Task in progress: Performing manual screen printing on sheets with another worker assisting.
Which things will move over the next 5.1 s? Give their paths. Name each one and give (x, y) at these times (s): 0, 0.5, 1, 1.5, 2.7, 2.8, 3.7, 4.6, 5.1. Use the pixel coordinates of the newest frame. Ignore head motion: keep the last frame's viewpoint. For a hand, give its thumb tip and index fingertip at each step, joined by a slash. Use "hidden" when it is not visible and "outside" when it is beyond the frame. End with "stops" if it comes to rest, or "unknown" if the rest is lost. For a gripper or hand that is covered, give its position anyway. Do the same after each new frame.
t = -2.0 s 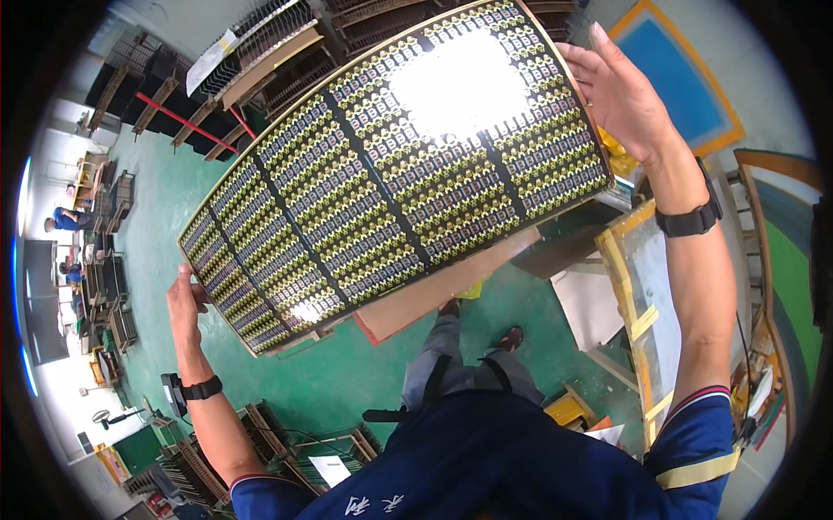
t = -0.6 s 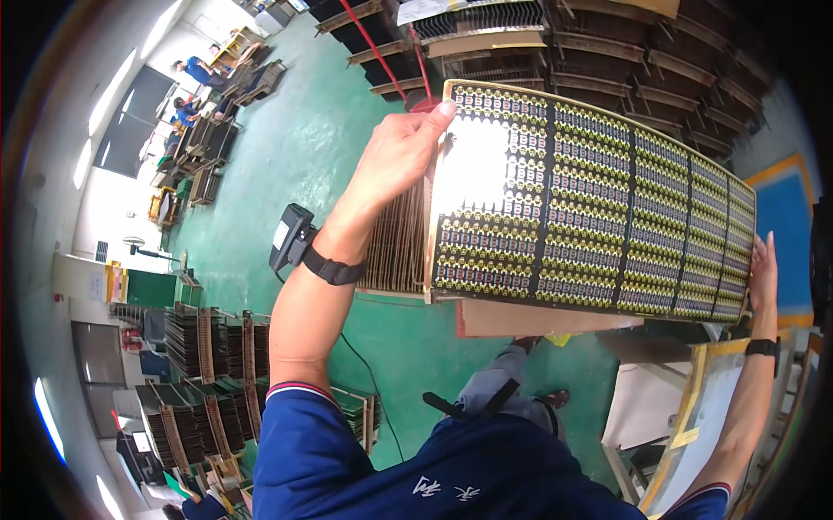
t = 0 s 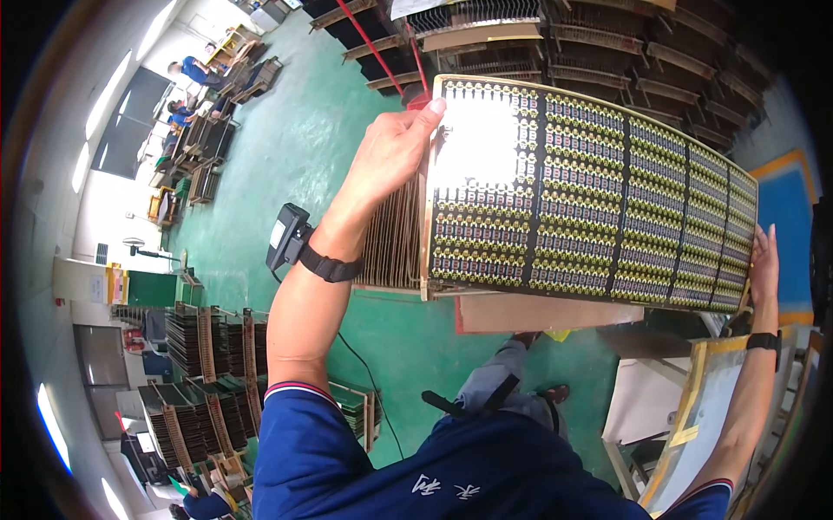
black printed circuit sheet: (605, 203) (604, 203) (581, 166) (557, 185) outside stops
left hand: (438, 104)/(431, 143) (438, 103)/(429, 144) (408, 146)/(413, 145) (413, 209)/(394, 193) (432, 218)/(429, 201) (466, 228)/(466, 213) (611, 469)/(614, 458) outside (651, 508)/(660, 503)
right hand: (772, 230)/(751, 224) (770, 227)/(748, 222) (765, 201)/(768, 186) (701, 216)/(711, 186) (652, 264)/(660, 242) (644, 294)/(649, 276) outside outside outside

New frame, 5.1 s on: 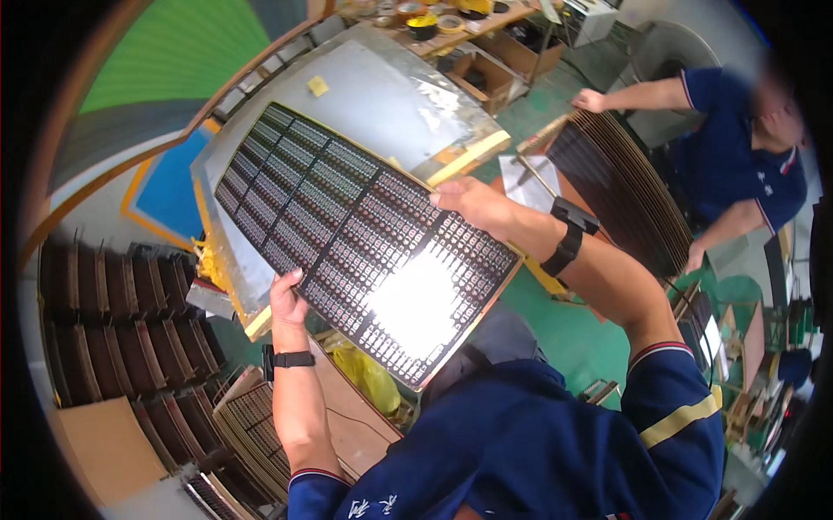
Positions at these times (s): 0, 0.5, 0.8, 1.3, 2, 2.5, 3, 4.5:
black printed circuit sheet: (345, 221) (338, 167) (304, 168) (306, 175) (312, 165) (298, 162) (298, 162) hidden
orange-edged printing screen frame: (169, 52) hidden hidden hidden hidden hidden (210, 56) (348, 162)
left hand: (299, 272)/(301, 246) (375, 323)/(374, 309) (376, 300)/(362, 281) (372, 295)/(353, 275) (368, 293)/(347, 272) (360, 301)/(338, 281) (296, 321)/(276, 301) (379, 381)/(370, 372)
right hand: (432, 200)/(427, 203) (413, 152)/(416, 153) (378, 152)/(380, 157) (383, 153)/(384, 159) (376, 175)/(377, 131) (380, 135)/(375, 102) unknown

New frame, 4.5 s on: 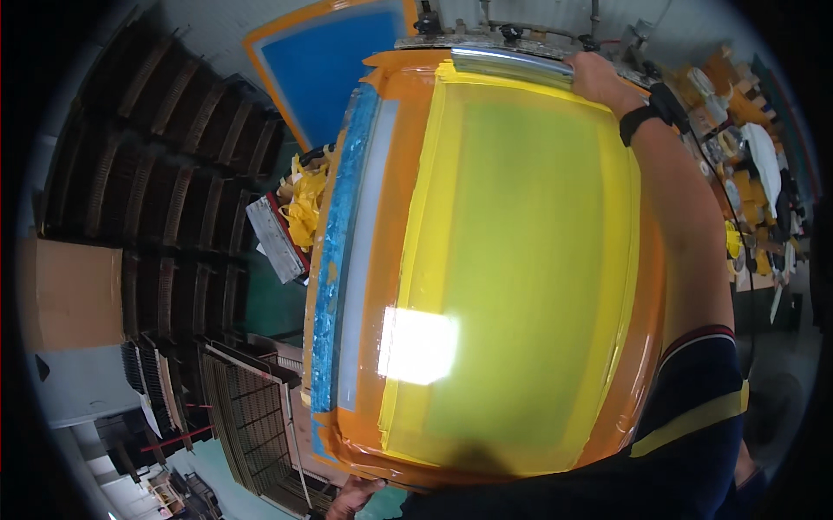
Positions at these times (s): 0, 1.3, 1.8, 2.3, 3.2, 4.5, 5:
metal-handled squeegee: (521, 68) (468, 479) (482, 449) (514, 292) (523, 68) hidden hidden
left hand: (383, 483)/(377, 461) (377, 463)/(391, 456) (385, 429)/(407, 419) (402, 269)/(421, 264) (424, 78)/(424, 34) (381, 413)/(392, 392) (408, 389)/(417, 369)
right hand: (580, 79)/(565, 66) (562, 483)/(558, 477) (566, 456)/(570, 439) (617, 310)/(614, 309) (610, 82)/(609, 73) unknown

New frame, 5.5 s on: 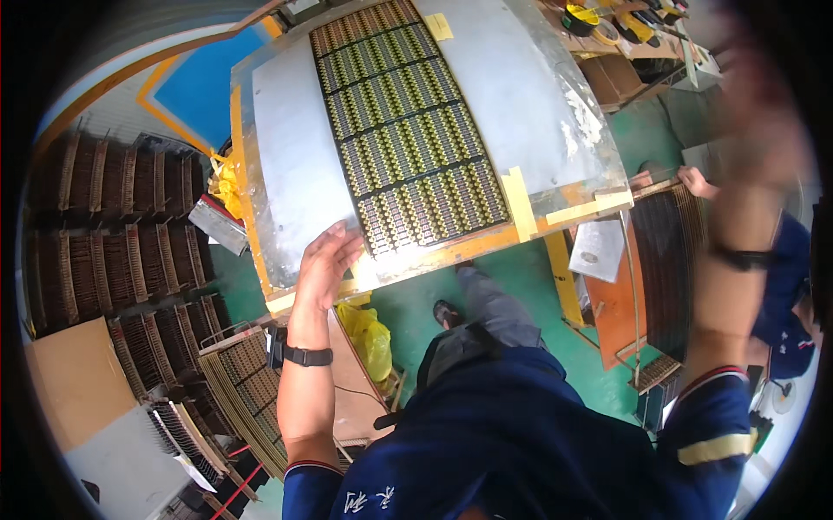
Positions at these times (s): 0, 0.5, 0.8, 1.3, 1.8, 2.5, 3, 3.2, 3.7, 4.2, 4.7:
black printed circuit sheet: (401, 120) (400, 120) (318, 211) (260, 336) (258, 441) (254, 424) (363, 481) stops
black printed circuit sheet: (657, 273) (657, 273) (657, 273) (657, 273) (657, 273) (657, 273) (657, 273) (657, 273) (657, 273) (696, 240) (752, 248)
left hand: (340, 230)/(346, 225) (343, 221)/(353, 214) (220, 347)/(237, 315) (264, 475)/(264, 463) (324, 501)/(321, 509) (328, 499)/(323, 511) (318, 513)/outside (301, 465)/(292, 462) (324, 350)/(319, 333) (537, 321)/(528, 301) (654, 284)/(657, 269)
right hand: (698, 64)/(707, 48) (499, 152)/(492, 163) (416, 221)/(413, 224) (252, 115)/(255, 122) (205, 359)/(181, 347) (210, 348)/(188, 347) (214, 334)/(197, 319) (265, 344)/(259, 338) (607, 276)/(610, 256) (695, 292)/(706, 278) (761, 307)/(763, 305)

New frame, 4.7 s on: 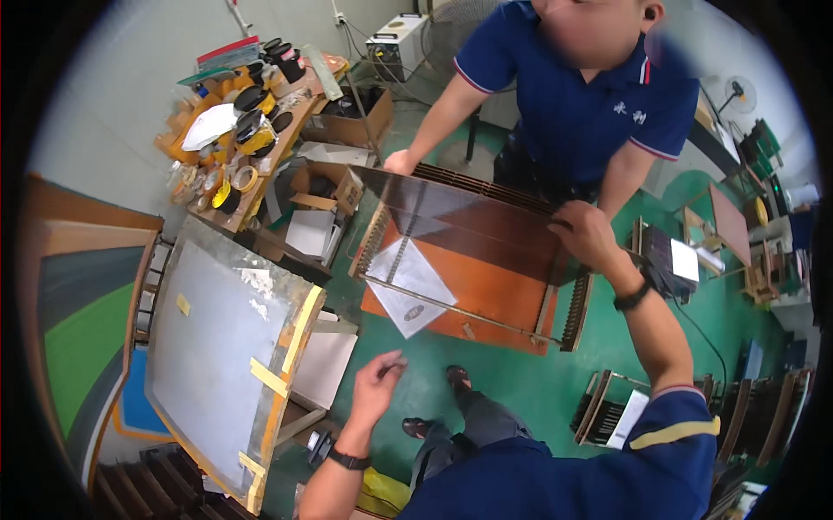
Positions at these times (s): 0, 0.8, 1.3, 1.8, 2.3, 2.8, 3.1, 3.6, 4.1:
black printed circuit sheet: (462, 224) (274, 394) (302, 362) (294, 383) (292, 381) (293, 377) (294, 374) (299, 375) (284, 387)
left hand: (398, 370)/(398, 354) (253, 424)/(253, 404) (409, 490)/(402, 474) (409, 474)/(383, 468) (412, 476)/(385, 471) (413, 476)/(386, 470) (415, 474)/(387, 468) (412, 477)/(385, 470) (410, 482)/(381, 472)
right hand: (557, 227)/(559, 219) (329, 334)/(332, 342) (341, 298)/(337, 308) (337, 326)/(335, 334) (336, 326)/(335, 334) (338, 324)/(336, 331) (338, 321)/(337, 332) (341, 332)/(337, 317) (332, 362)/(310, 311)

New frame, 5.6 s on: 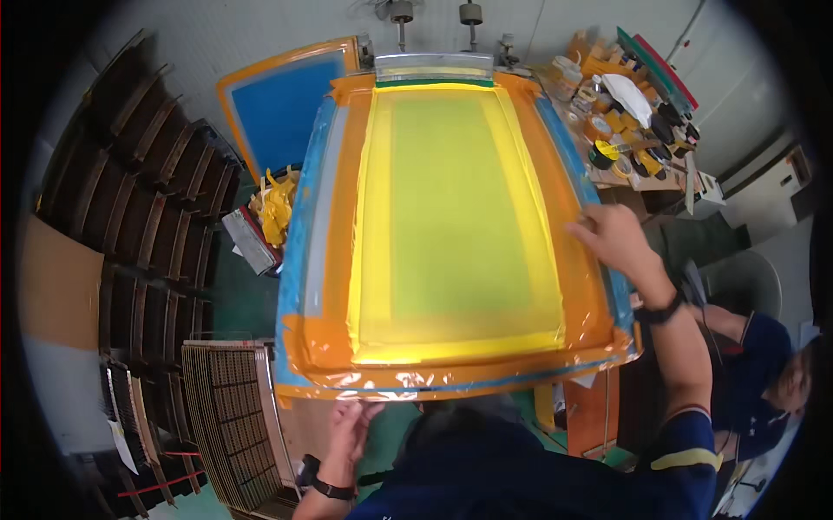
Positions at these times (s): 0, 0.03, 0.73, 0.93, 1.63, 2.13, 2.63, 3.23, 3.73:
orange-edged printing screen frame: (453, 214) (450, 212) (441, 204) (438, 207) (443, 223) stops
metal-handled squeegee: (433, 69) (433, 69) (415, 82) (431, 86) (432, 196) (441, 358) (450, 379) (448, 278) (433, 165)
left hand: (353, 409)/(352, 399) (360, 404)/(359, 395) (378, 424)/(363, 409) (377, 425)/(363, 410) (372, 401)/(367, 390) (376, 399)/(375, 399) (362, 369)/(376, 358) (361, 286)/(379, 272) (365, 174)/(378, 167)
right hand: (573, 236)/(590, 230) (559, 221)/(573, 214) (453, 83)/(447, 75) (462, 89)/(454, 84) (470, 198)/(461, 196) (481, 346)/(474, 342) (545, 355)/(545, 356) (535, 289)/(531, 281) (518, 179)/(514, 178)

